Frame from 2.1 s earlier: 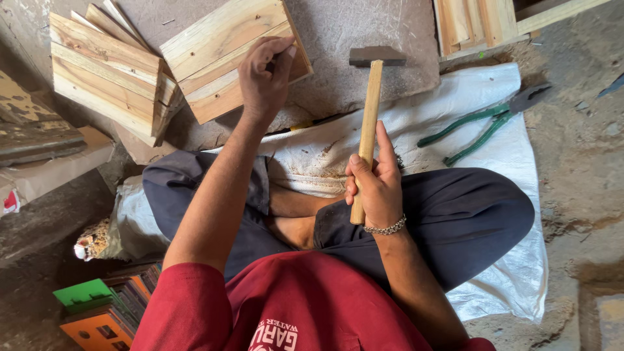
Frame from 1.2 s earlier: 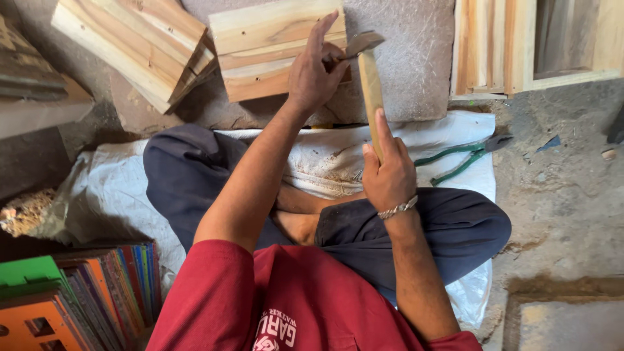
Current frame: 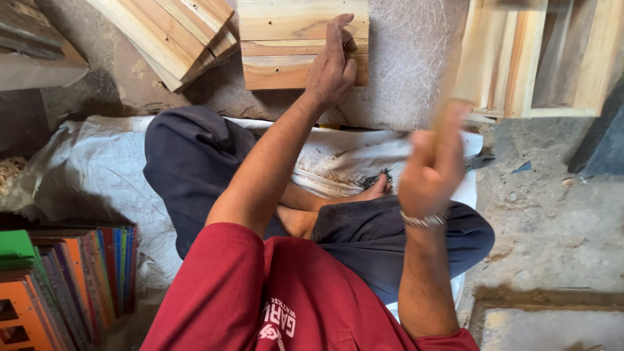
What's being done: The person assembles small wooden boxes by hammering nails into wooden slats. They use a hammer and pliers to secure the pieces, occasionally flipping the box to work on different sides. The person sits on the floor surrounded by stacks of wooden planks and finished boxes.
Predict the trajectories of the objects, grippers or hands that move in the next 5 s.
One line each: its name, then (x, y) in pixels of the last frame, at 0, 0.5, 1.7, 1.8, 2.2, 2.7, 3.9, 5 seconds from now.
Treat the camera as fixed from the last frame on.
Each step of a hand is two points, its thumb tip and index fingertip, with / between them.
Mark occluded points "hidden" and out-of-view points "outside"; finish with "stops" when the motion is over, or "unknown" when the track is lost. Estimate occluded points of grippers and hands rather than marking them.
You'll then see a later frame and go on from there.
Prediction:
wooden-handled hammer: (460, 88) (407, 100) (414, 139) (412, 141) (394, 197) (421, 133) (421, 142) (416, 137)
small slatted wooden box: (303, 43) (304, 42) (353, 74) (352, 73) (366, 90) (352, 86) (352, 86) (351, 75)
left hand: (345, 60)/(348, 15) (346, 53)/(343, 20) (325, 72)/(287, 35) (324, 51)/outside (337, 64)/(330, 17) (303, 132)/(278, 107) (372, 187)/(373, 184) (391, 32)/(398, 25)
right hand: (426, 136)/(462, 113) (385, 152)/(409, 127) (390, 151)/(420, 134) (387, 154)/(418, 137) (366, 213)/(395, 194) (394, 152)/(423, 123) (397, 161)/(429, 135) (408, 38)/(408, 33)

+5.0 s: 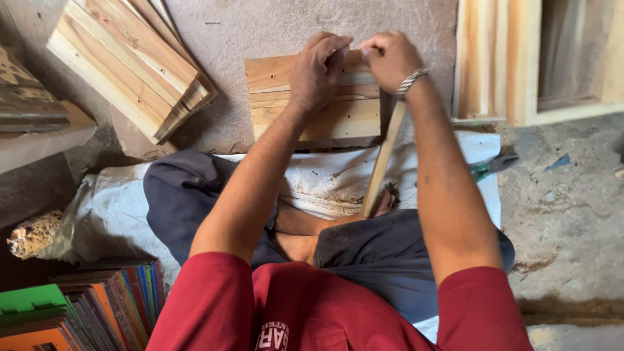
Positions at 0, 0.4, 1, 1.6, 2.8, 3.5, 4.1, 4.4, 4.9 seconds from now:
wooden-handled hammer: (386, 146) (386, 146) (391, 145) (393, 89) (420, 117) (403, 136) (405, 125) (403, 126) (411, 123)
small slatted wooden box: (314, 96) (312, 96) (310, 101) (308, 104) (311, 104) (300, 108) (308, 131) stops
left hand: (342, 50)/(348, 42) (341, 50)/(347, 43) (347, 54)/(354, 48) (349, 61)/(330, 11) (333, 59)/(321, 12) (350, 54)/(340, 11) (357, 195)/(356, 184) (373, 194)/(374, 188) (366, 191)/(363, 188)
right hand: (365, 51)/(366, 45) (379, 62)/(388, 43) (381, 167)/(380, 156) (377, 151)/(399, 116) (384, 158)/(392, 143) (386, 162)/(409, 135) (390, 154)/(408, 133) (390, 156)/(408, 134) (395, 153)/(419, 135)

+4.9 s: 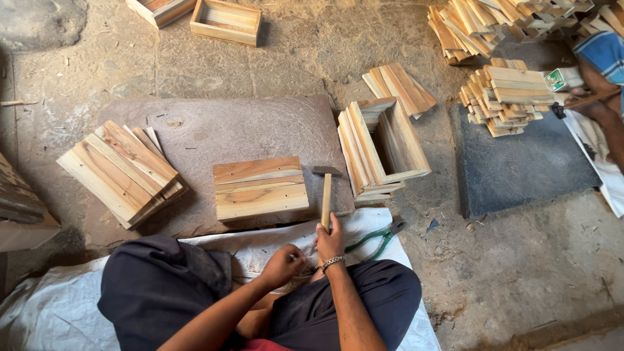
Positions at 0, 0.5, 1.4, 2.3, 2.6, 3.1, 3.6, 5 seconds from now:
wooden-handled hammer: (326, 209) (329, 211) (329, 211) (329, 211) (329, 211) (331, 215) (305, 186) (263, 177)
left hand: (306, 257)/(304, 258) (288, 249)/(289, 250) (281, 254)/(283, 245) (235, 174)/(233, 168) (236, 174)/(235, 168) (239, 173)/(239, 170) (242, 179)/(234, 165) (233, 184)/(215, 165)
right hand: (319, 223)/(331, 211) (296, 239)/(295, 239) (300, 253)/(300, 249) (248, 177)/(247, 177) (258, 179)/(257, 167) (319, 227)/(328, 225) (300, 213)/(311, 188) (262, 198)/(264, 174)

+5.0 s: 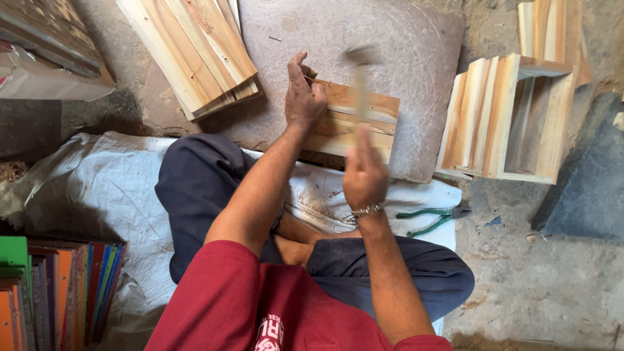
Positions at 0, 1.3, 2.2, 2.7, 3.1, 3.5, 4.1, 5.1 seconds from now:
wooden-handled hammer: (362, 107) (401, 164) (397, 182) (396, 188) (395, 188) (389, 188) (410, 180) (416, 176)
small slatted wooden box: (345, 121) (347, 116) (354, 99) (334, 137) outside outside outside hidden
open rectangular wooden frame: (532, 119) (532, 119) (532, 119) (532, 119) (532, 119) (532, 119) (527, 129) (418, 121)
left hand: (314, 88)/(303, 53) (318, 79)/(308, 57) (346, 109)/(348, 111) (350, 211)/(359, 183) outside (423, 166)/(480, 142) (525, 136)/(538, 135) (384, 106)/(401, 92)
right hand: (352, 139)/(370, 111) (379, 192)/(410, 172) (382, 197)/(407, 180) (382, 196)/(403, 180) (383, 196)/(403, 180) (384, 187)/(399, 170) (397, 187)/(412, 170) (400, 181)/(412, 166)

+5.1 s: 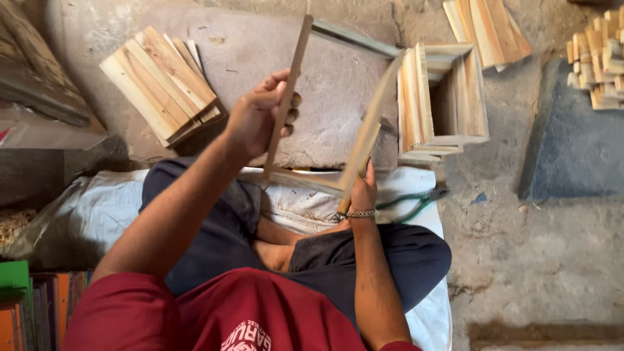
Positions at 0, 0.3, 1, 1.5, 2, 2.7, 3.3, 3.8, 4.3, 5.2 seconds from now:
open rectangular wooden frame: (331, 107) (296, 114) (305, 107) (293, 104) (290, 107) (275, 120) stops
flat wooden slat panel: (159, 84) (159, 84) (159, 84) (159, 84) (159, 84) (162, 108) (159, 104) (159, 104) (197, 118) (287, 181)
left hand: (283, 91)/(295, 80) (284, 89)/(295, 83) (307, 74)/(309, 71) (279, 131)/(289, 129) (278, 135)/(287, 127) (169, 133)/(136, 136) (155, 132)/(149, 131) (153, 133)/(154, 133) (165, 140)/(160, 130) (246, 154)/(262, 150)
right hand: (353, 171)/(362, 158) (353, 164)/(366, 153) (351, 161)/(363, 148) (349, 165)/(361, 152) (350, 168)/(363, 156) (330, 184)/(349, 163) (177, 148)/(178, 93) (164, 150)/(171, 97) (209, 161)/(215, 146) (355, 216)/(313, 194)

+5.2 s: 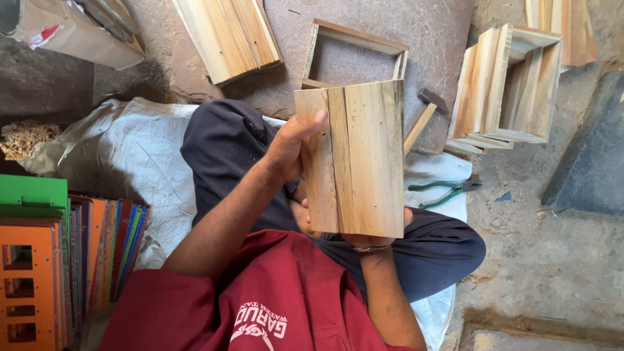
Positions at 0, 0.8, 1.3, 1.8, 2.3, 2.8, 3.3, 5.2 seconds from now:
open rectangular wooden frame: (356, 64) (356, 64) (356, 64) (356, 64) (356, 64) (377, 75) (385, 72) (364, 75)
flat wooden slat panel: (352, 158) (369, 44) (368, 45) (364, 54) (359, 55) (373, 54) (375, 59) (362, 63)
left hand: (319, 115)/(332, 112) (287, 91)/(284, 87) (304, 56)/(298, 44) (323, 28)/(313, 17) (311, 35)/(297, 20) (372, 50)/(358, 21) (377, 51)/(359, 29) unknown
right hand: (410, 213)/(368, 175) (376, 122)/(386, 54) (380, 108)/(420, 67) (372, 107)/(409, 80) (371, 106)/(405, 79) (374, 104)/(402, 98) (371, 107)/(393, 100) (373, 112)/(388, 98)

